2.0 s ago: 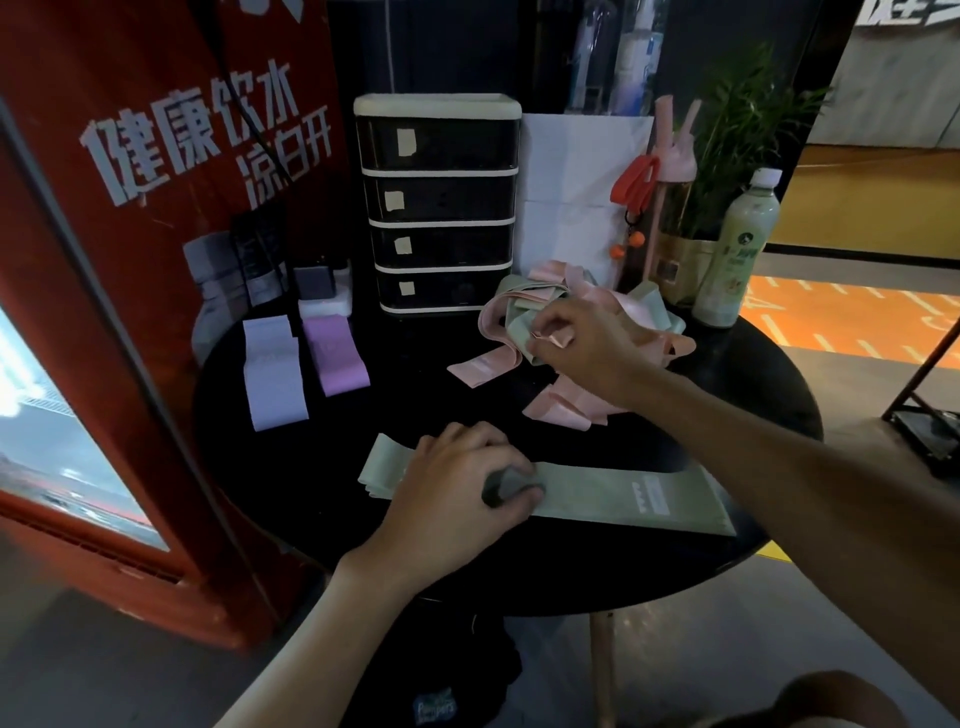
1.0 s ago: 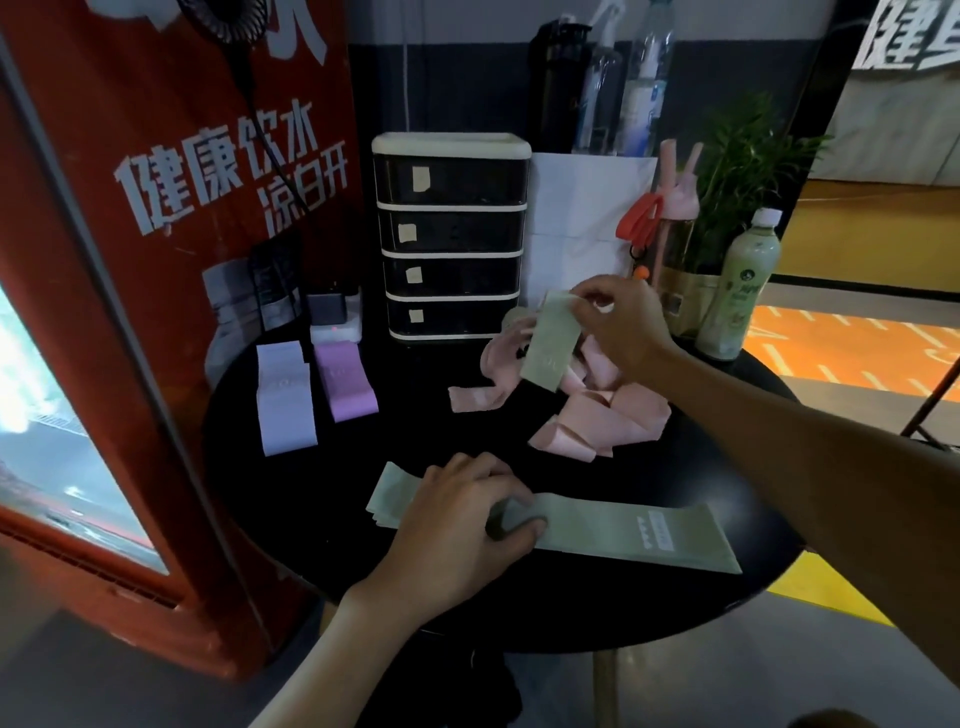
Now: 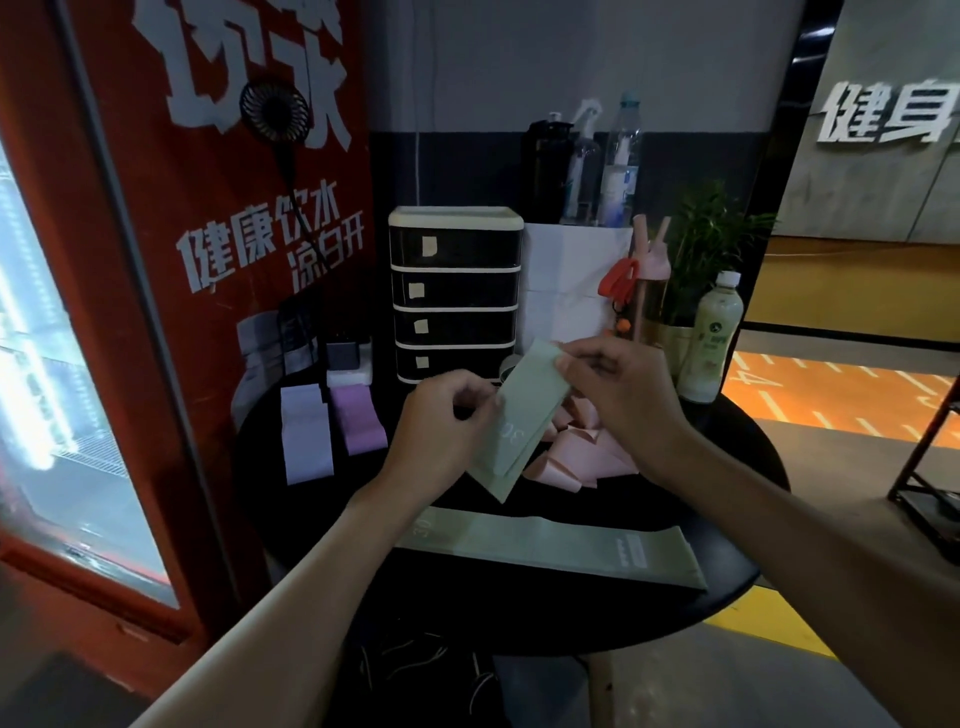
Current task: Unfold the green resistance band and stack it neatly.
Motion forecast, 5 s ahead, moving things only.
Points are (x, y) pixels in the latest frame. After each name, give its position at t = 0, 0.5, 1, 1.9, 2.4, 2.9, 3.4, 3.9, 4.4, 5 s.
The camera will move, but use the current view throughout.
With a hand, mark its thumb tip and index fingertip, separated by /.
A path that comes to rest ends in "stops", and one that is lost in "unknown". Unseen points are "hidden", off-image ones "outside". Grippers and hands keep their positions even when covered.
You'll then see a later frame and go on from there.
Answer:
light green resistance band: (526, 405) (518, 415) (532, 395) (500, 448) (531, 526) (536, 537) (546, 543) (551, 545) (536, 540) (536, 540)
left hand: (498, 395)/(503, 399) (508, 361)/(516, 363) (502, 343)/(505, 332) (400, 366)/(394, 361) (407, 477)/(412, 463) (408, 499)/(412, 482) (534, 550)/(535, 537) (551, 566)/(548, 531) (541, 448)/(533, 429) (545, 455)/(528, 446)
right hand: (560, 359)/(556, 356) (532, 390)/(528, 371) (533, 381)/(539, 379) (633, 495)/(624, 480) (665, 516)/(657, 507) (664, 528)/(655, 517) (648, 549)/(641, 537) (644, 541)/(635, 536) (588, 412)/(581, 413) (631, 386)/(635, 371)

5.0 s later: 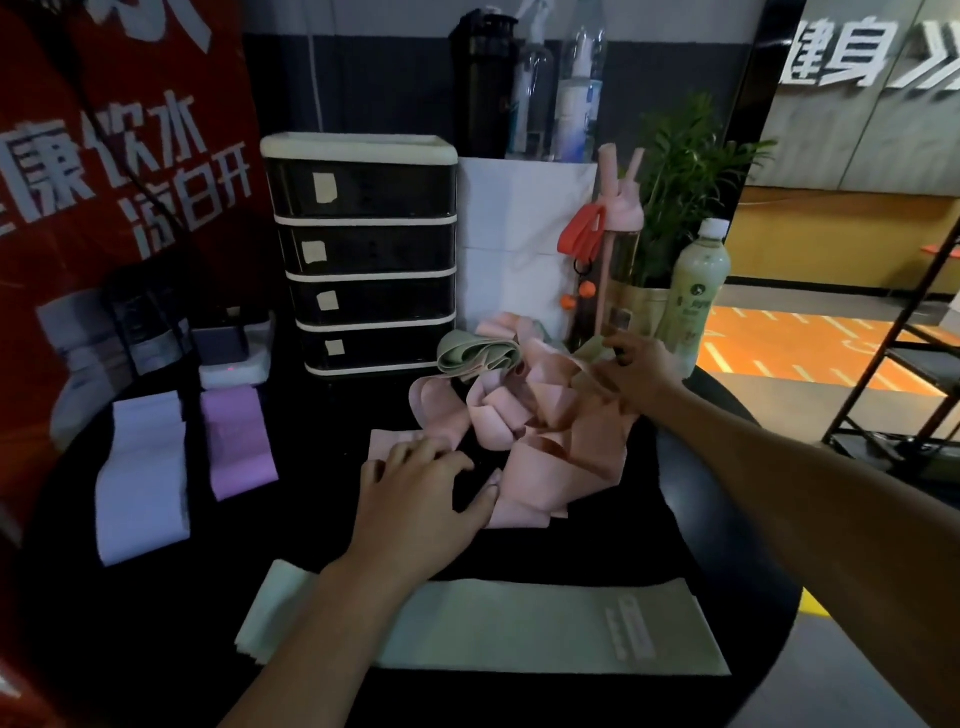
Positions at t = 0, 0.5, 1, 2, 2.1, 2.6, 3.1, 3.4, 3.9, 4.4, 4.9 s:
light green resistance band: (597, 354) (608, 340) (617, 294) (606, 331) (604, 333) (593, 374) (526, 425) (579, 416) (586, 430) (585, 400) (503, 440)
left hand: (497, 478)/(475, 460) (484, 466)/(470, 455) (516, 375)/(516, 367) (586, 361)/(588, 233) (578, 366)/(592, 244) (559, 360)/(568, 295) (617, 241)/(558, 238) (547, 221)/(514, 262) (559, 185)/(565, 190) (573, 268)/(585, 247) (471, 476)/(484, 445)
right hand: (599, 366)/(603, 347) (614, 321)/(606, 316) (663, 219)/(655, 220) (633, 182)/(645, 203) (630, 193)/(635, 212) (609, 244)/(614, 262) (583, 300)/(568, 281) (599, 260)/(586, 270) (591, 235)/(577, 221) (605, 143)/(598, 136) (664, 297)/(688, 271)

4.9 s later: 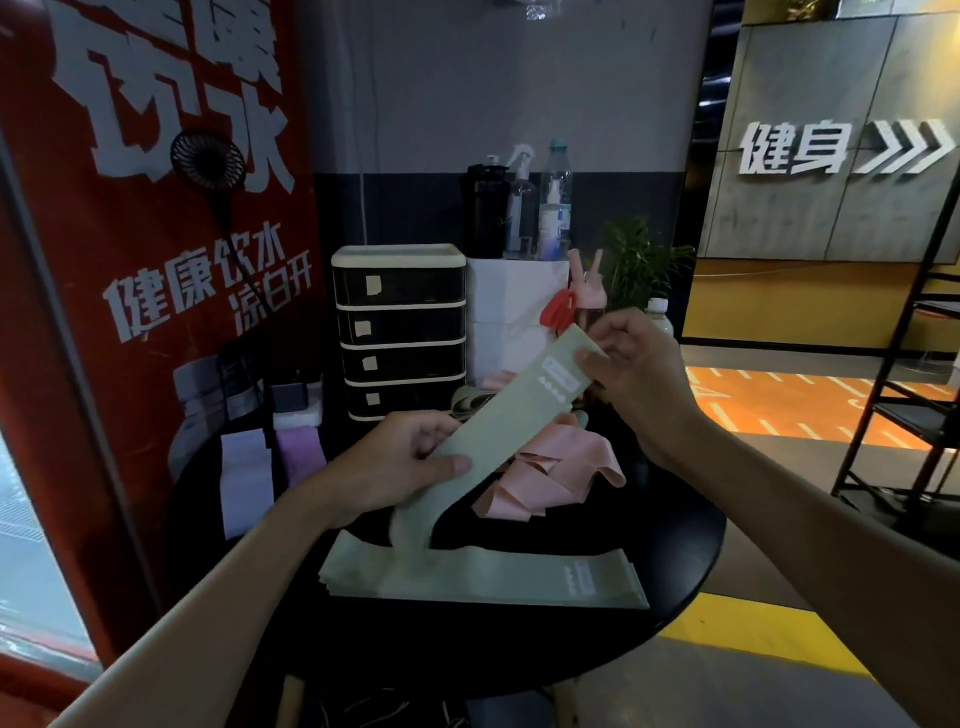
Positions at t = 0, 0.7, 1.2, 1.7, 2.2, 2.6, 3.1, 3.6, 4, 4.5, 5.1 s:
light green resistance band: (487, 438) (487, 509) (484, 564) (477, 571) (494, 579) (497, 580) (498, 579) (483, 578) stops
light green resistance band: hidden (483, 408) (483, 408) (483, 408) (483, 408) (483, 408) (483, 408) (483, 408) (475, 401) (476, 399) (493, 349)
left hand: (469, 461)/(477, 445) (367, 491)/(358, 477) (357, 520)/(337, 523) (351, 537)/(344, 541) (487, 587)/(488, 563) (489, 587)/(488, 567) (484, 582)/(495, 549) (503, 474)/(500, 467) (498, 487)/(489, 476) (497, 491)/(487, 481) (479, 405)/(478, 394)
right hand: (580, 354)/(588, 339) (629, 494)/(620, 491) (617, 558)/(610, 561) (605, 574)/(597, 573) (604, 575)/(597, 576) (600, 558)/(591, 553) (586, 576)/(580, 565) (550, 481)/(541, 478) (499, 415)/(492, 406) (499, 385)/(496, 390) (521, 305)/(518, 303)

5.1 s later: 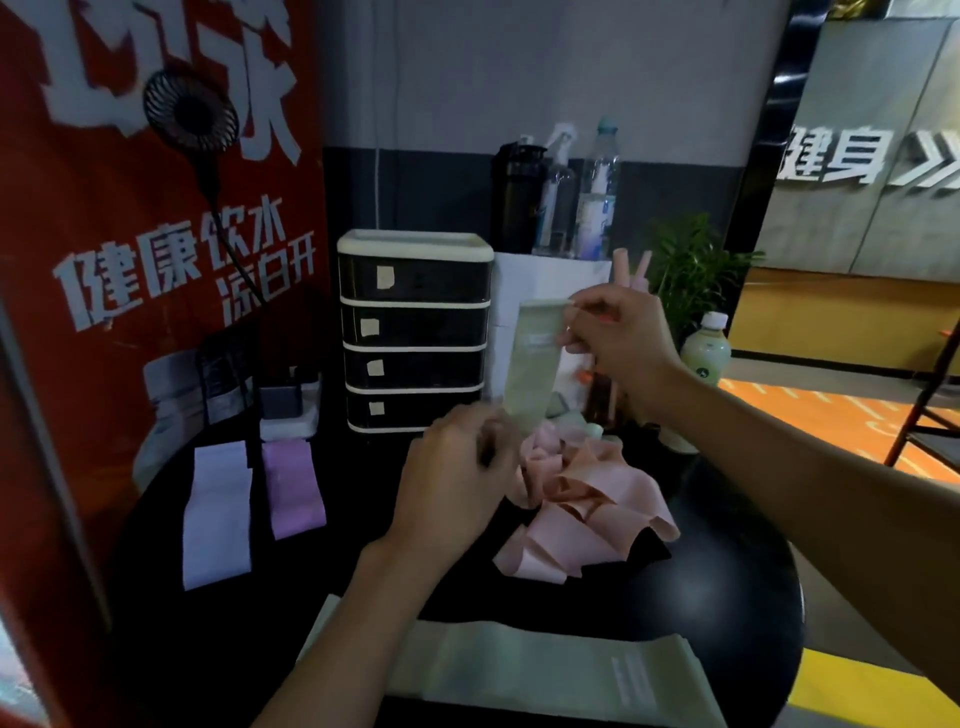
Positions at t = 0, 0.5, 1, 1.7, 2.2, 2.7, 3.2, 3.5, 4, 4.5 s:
light green resistance band: (533, 368) (543, 423) (574, 456) (589, 458) (547, 541) (512, 643) (509, 669) (511, 669) (521, 672) (531, 673)
left hand: (512, 439)/(510, 424) (526, 306)/(532, 309) (575, 376)/(588, 378) (559, 532)/(573, 496) (417, 568)/(426, 520) (354, 563)/(339, 546) (347, 589)/(343, 575) (372, 597)/(370, 586) (503, 698)/(505, 632) (519, 691)/(524, 634)
right hand: (569, 313)/(567, 312) (586, 266)/(580, 252) (607, 263)/(599, 284) (665, 281)/(658, 286) (721, 438)/(743, 431) (682, 621)/(702, 613) (671, 639)/(685, 626) (668, 664)/(671, 612) (643, 701)/(650, 659) (648, 718)/(628, 642)

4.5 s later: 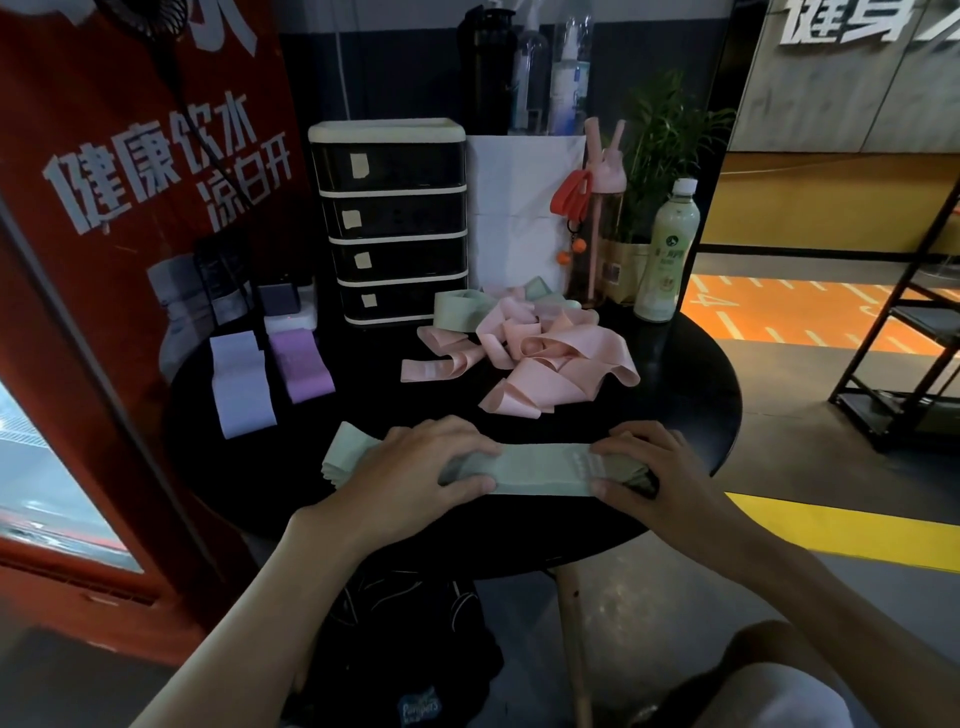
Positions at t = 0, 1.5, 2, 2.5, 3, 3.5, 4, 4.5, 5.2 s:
light green resistance band: (461, 311) (448, 309) (455, 297) (468, 258) (490, 261) (496, 276) (480, 294) (466, 347) (485, 406)
left hand: (497, 479)/(501, 446) (482, 418)/(467, 400) (476, 410)/(465, 400) (443, 316)/(445, 306) (461, 227)/(453, 217) (483, 241)/(511, 211) (464, 281)/(468, 274) (395, 325)/(396, 322) (338, 371)/(333, 357)
right hand: (597, 489)/(587, 449) (453, 316)/(451, 286) (464, 279)/(458, 285) (472, 214)/(468, 215) (501, 216)/(501, 212) (529, 242)/(517, 214) (512, 281)/(520, 283) (560, 349)/(554, 357) (631, 402)/(634, 386)

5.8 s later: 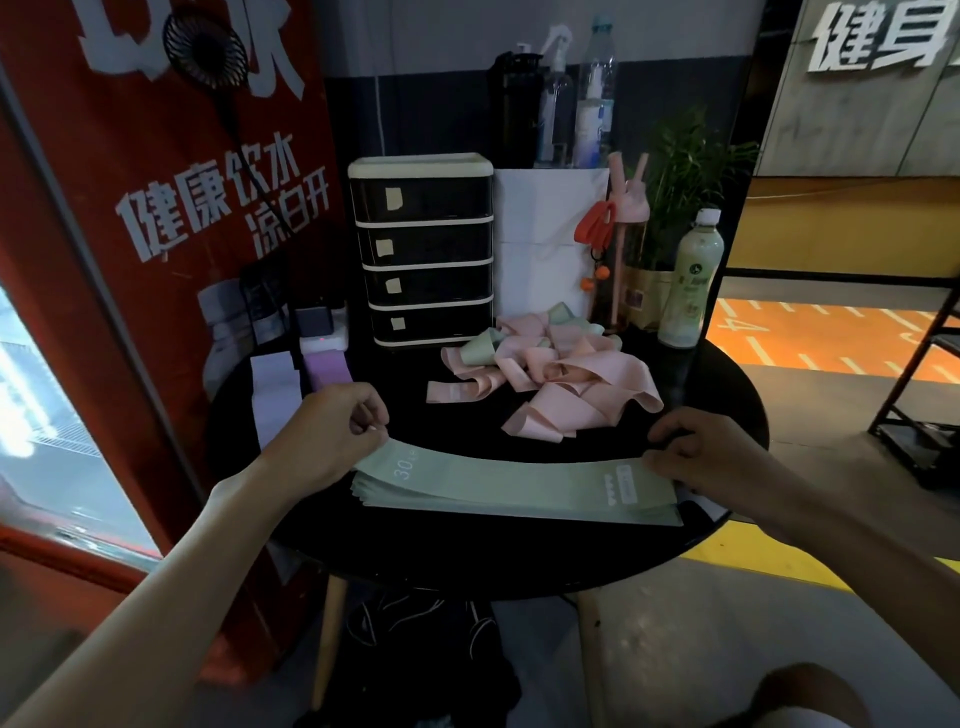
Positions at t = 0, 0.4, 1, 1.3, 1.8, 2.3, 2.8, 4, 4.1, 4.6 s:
light green resistance band: (513, 483) (516, 485) (538, 492) (524, 491) (514, 486) stops
light green resistance band: (482, 348) (482, 348) (482, 348) (482, 348) (476, 350) (481, 332) (516, 332) (508, 353) (518, 358) (503, 371)
left hand: (382, 432)/(383, 432) (390, 449)/(398, 447) (523, 490)/(522, 469) (522, 490)/(517, 472) (519, 490)/(513, 474) (519, 492)/(514, 472) (485, 435)/(488, 428) (477, 296)/(516, 287) (478, 301)/(508, 285) (444, 315)/(447, 317)
right hand: (644, 458)/(646, 446) (643, 463)/(650, 462) (616, 495)/(611, 485) (558, 437)/(554, 439) (488, 359)/(474, 339) (501, 318)/(486, 309) (523, 285)/(508, 269) (518, 338)/(503, 319) (521, 343)/(521, 340) (561, 387)/(555, 398)

